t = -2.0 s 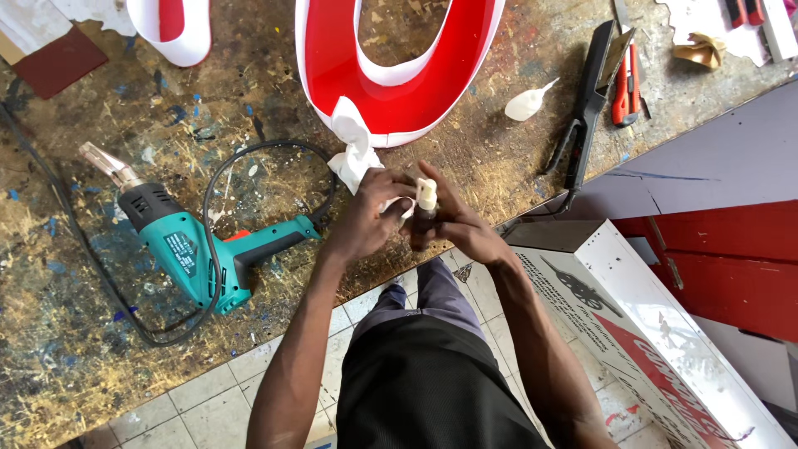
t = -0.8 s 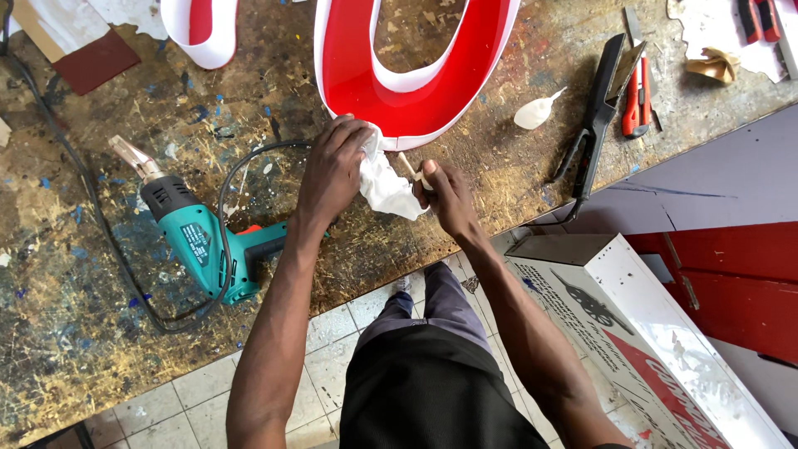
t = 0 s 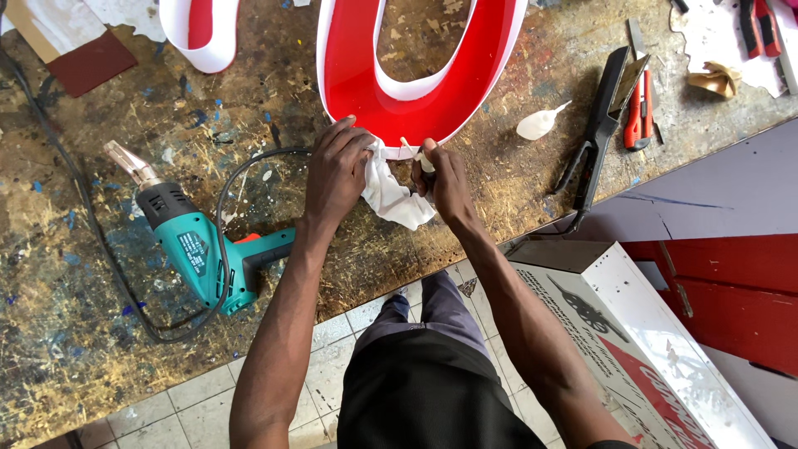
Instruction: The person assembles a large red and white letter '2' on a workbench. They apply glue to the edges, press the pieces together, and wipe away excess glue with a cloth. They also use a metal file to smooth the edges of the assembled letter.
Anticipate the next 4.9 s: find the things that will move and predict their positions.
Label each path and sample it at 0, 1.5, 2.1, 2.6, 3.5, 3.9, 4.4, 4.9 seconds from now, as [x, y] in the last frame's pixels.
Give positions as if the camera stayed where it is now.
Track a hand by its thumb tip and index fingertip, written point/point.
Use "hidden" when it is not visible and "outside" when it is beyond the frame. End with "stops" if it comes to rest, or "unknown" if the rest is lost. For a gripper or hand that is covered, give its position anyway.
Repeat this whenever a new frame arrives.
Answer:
red and white letter 2: [349, 56] [342, 43] [348, 41] [351, 36] [351, 37] [353, 33] [359, 19] [366, 5]
white cloth: [394, 197] [396, 168] stops
brown pump bottle: [425, 172] [537, 177] stops
left hand: [369, 154]/[373, 142] [374, 153]/[382, 145] [384, 158]/[386, 154] [380, 156]/[385, 154] [379, 153]/[388, 152] stops
right hand: [427, 141]/[417, 183] [418, 154]/[419, 138] [420, 146]/[416, 149] [412, 149]/[416, 150] stops

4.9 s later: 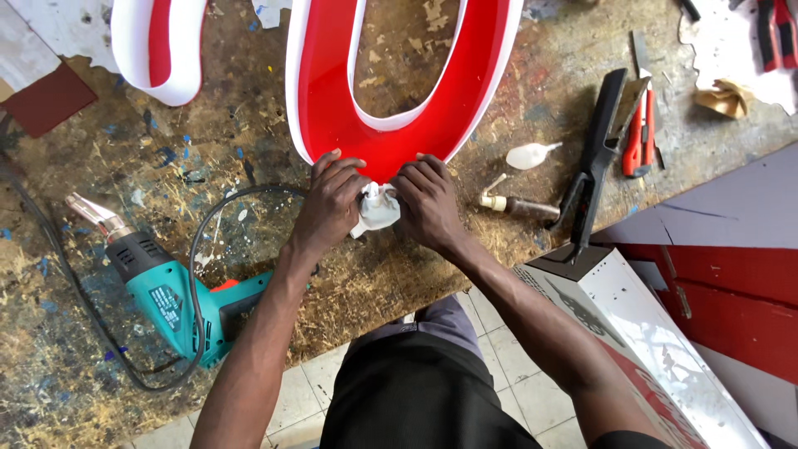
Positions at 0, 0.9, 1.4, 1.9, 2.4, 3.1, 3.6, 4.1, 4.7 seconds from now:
left hand: [351, 189]/[370, 183] [359, 189]/[374, 181] [356, 187]/[370, 181] [362, 192]/[367, 181] [365, 207]/[370, 191] [370, 202]/[371, 194] stops

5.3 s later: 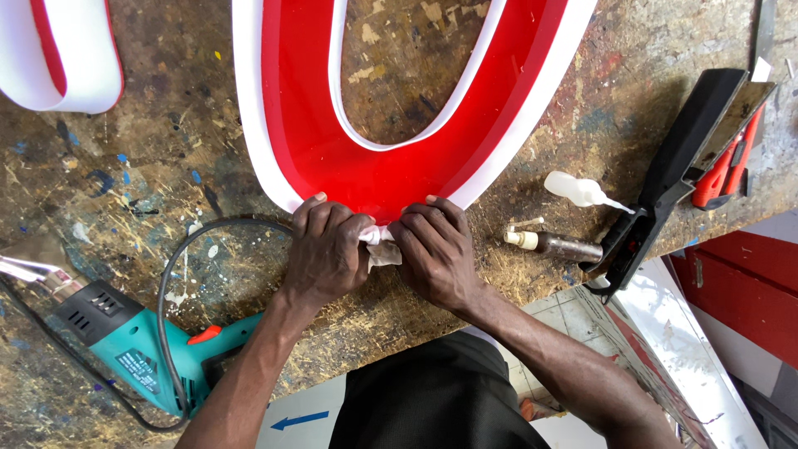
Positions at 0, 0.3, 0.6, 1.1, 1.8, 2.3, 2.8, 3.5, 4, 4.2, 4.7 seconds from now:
red and white letter 2: [297, 69] [297, 80] [298, 99] [292, 66] [290, 64] [289, 23] [288, 36] [288, 80] stops
white cloth: [380, 246] [381, 248] [381, 249] [380, 247] [380, 247] [377, 243] [373, 256] [387, 260] [375, 286] [384, 287] [383, 273]
left hand: [360, 232]/[371, 220] [360, 232]/[372, 215] [351, 231]/[371, 212] [348, 227]/[371, 207] [350, 222]/[369, 206] [352, 225]/[375, 200] [364, 234]/[359, 226] [360, 271]/[358, 270] [352, 286]/[357, 286] [364, 277]/[360, 272] [347, 253]/[351, 252]
right hand: [400, 234]/[393, 233] [401, 233]/[393, 232] [397, 229]/[392, 234] [395, 223]/[392, 229] [392, 228]/[391, 232] [386, 223]/[393, 224] [392, 232]/[388, 227] [413, 267]/[398, 262] [399, 277]/[394, 270] [403, 262]/[409, 260] [403, 283]/[401, 272]

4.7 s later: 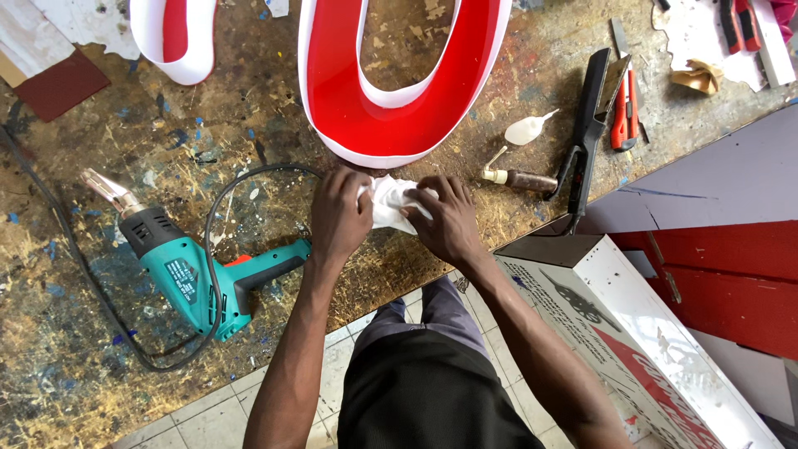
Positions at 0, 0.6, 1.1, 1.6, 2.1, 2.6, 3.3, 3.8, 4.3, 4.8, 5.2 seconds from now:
red and white letter 2: [333, 50] [332, 53] [334, 55] [336, 50] [337, 49] [337, 49] [343, 26] [331, 41] [339, 35] [343, 12] [332, 17]
white cloth: [393, 205] [386, 189] [387, 190] [385, 191] [376, 189] [395, 186] [379, 199] [356, 203] [362, 198] [454, 140] [496, 15]
left hand: [364, 192]/[368, 188] [367, 171]/[369, 150] [378, 169]/[364, 145] [379, 167]/[365, 136] [360, 183]/[345, 147] [398, 204]/[399, 199] [387, 166]/[387, 153] [376, 157]/[381, 158] [396, 144]/[395, 149] [376, 146]/[378, 152] [389, 164]/[408, 144]
right hand: [409, 210]/[408, 199] [403, 172]/[407, 166] [396, 165]/[410, 156] [395, 167]/[397, 126] [389, 194]/[393, 171] [406, 188]/[404, 185] [393, 208]/[392, 206] [397, 204]/[392, 201] [398, 199]/[393, 195] [531, 142]/[494, 128] [558, 72]/[544, 45]

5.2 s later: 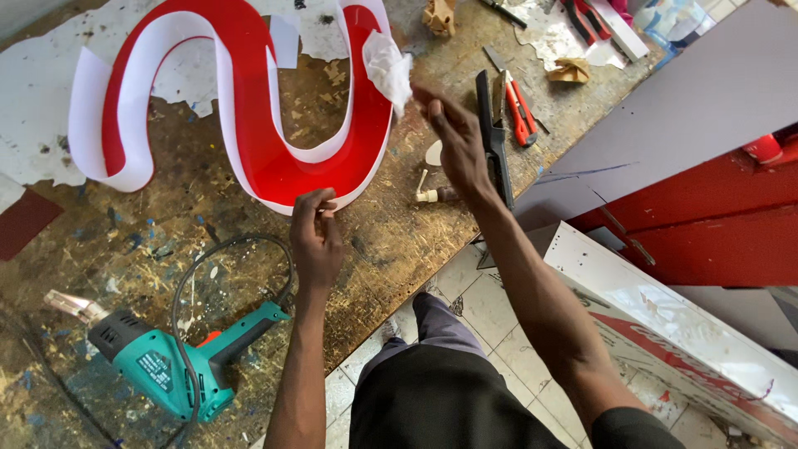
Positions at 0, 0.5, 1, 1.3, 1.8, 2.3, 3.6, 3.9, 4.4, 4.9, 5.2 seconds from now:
red and white letter 2: [252, 106] [254, 101] [254, 101] [250, 108] [256, 105] [261, 96] [231, 105] [232, 108] [232, 108] [225, 109] [229, 130]
white cloth: [388, 71] [397, 76] [397, 76] [397, 76] [393, 73] [442, 30] [457, 92] stops
flat metal file: [494, 60] [494, 60] [494, 60] [503, 74] [383, 53] outside [375, 74] [363, 108] [329, 136] [387, 133] [384, 122]
teal heat gun: [157, 365] [157, 365] [157, 365] [157, 365] [157, 365] [157, 365] [157, 365] [157, 365] [77, 404] [64, 397] [64, 397]
left hand: [323, 211]/[332, 189] [384, 163]/[371, 103] [321, 175]/[319, 170] [280, 222]/[289, 217] [293, 231]/[287, 213] [286, 204]/[281, 198] [357, 177]/[331, 139] [304, 238]/[279, 222] [228, 283]/[216, 272] [329, 164]/[328, 162] [338, 184]/[334, 186]
right hand: [431, 102]/[416, 85] [475, 133]/[454, 110] [533, 121]/[535, 96] [538, 105]/[524, 96] [403, 71]/[399, 46] [461, 24]/[457, 8] [374, 110]/[367, 85] [373, 145]/[362, 118] [348, 165]/[333, 151] [378, 170]/[371, 161] [367, 140]/[356, 148]

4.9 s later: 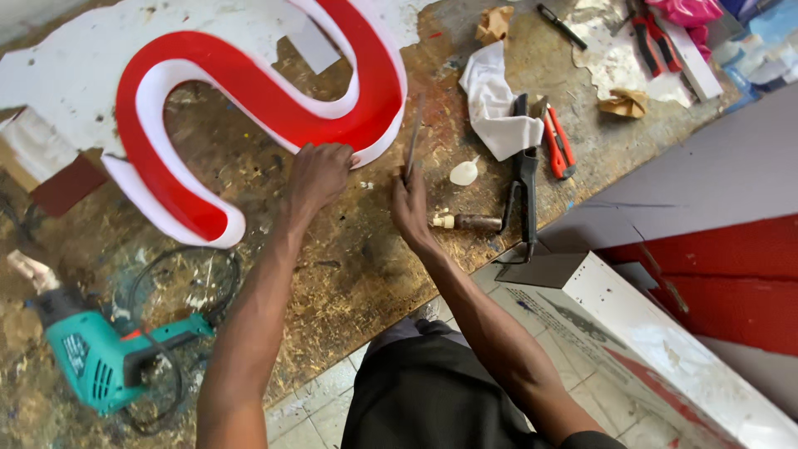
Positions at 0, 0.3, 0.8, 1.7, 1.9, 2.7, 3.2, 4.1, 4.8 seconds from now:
red and white letter 2: [256, 97] [256, 120] [263, 108] [281, 95] [277, 89] [272, 114] [268, 115] [260, 109] [219, 109]
flat metal file: [413, 137] [409, 129] [415, 122] [413, 112] [414, 100] [410, 98] [405, 108] [405, 111] [398, 153]
left hand: [351, 162]/[351, 159] [355, 184]/[352, 185] [390, 124]/[398, 115] [399, 120]/[408, 109] [401, 114]/[409, 102] [386, 114]/[396, 115] [382, 120]/[387, 99] [383, 116]/[387, 97] [321, 113]/[319, 115]
right hand: [397, 175]/[392, 165] [384, 150]/[374, 155] [400, 153]/[414, 135] [393, 151]/[400, 132] [393, 165]/[402, 145] [392, 133]/[397, 118] [391, 140]/[395, 123] [394, 146]/[395, 128] [463, 177]/[485, 144]

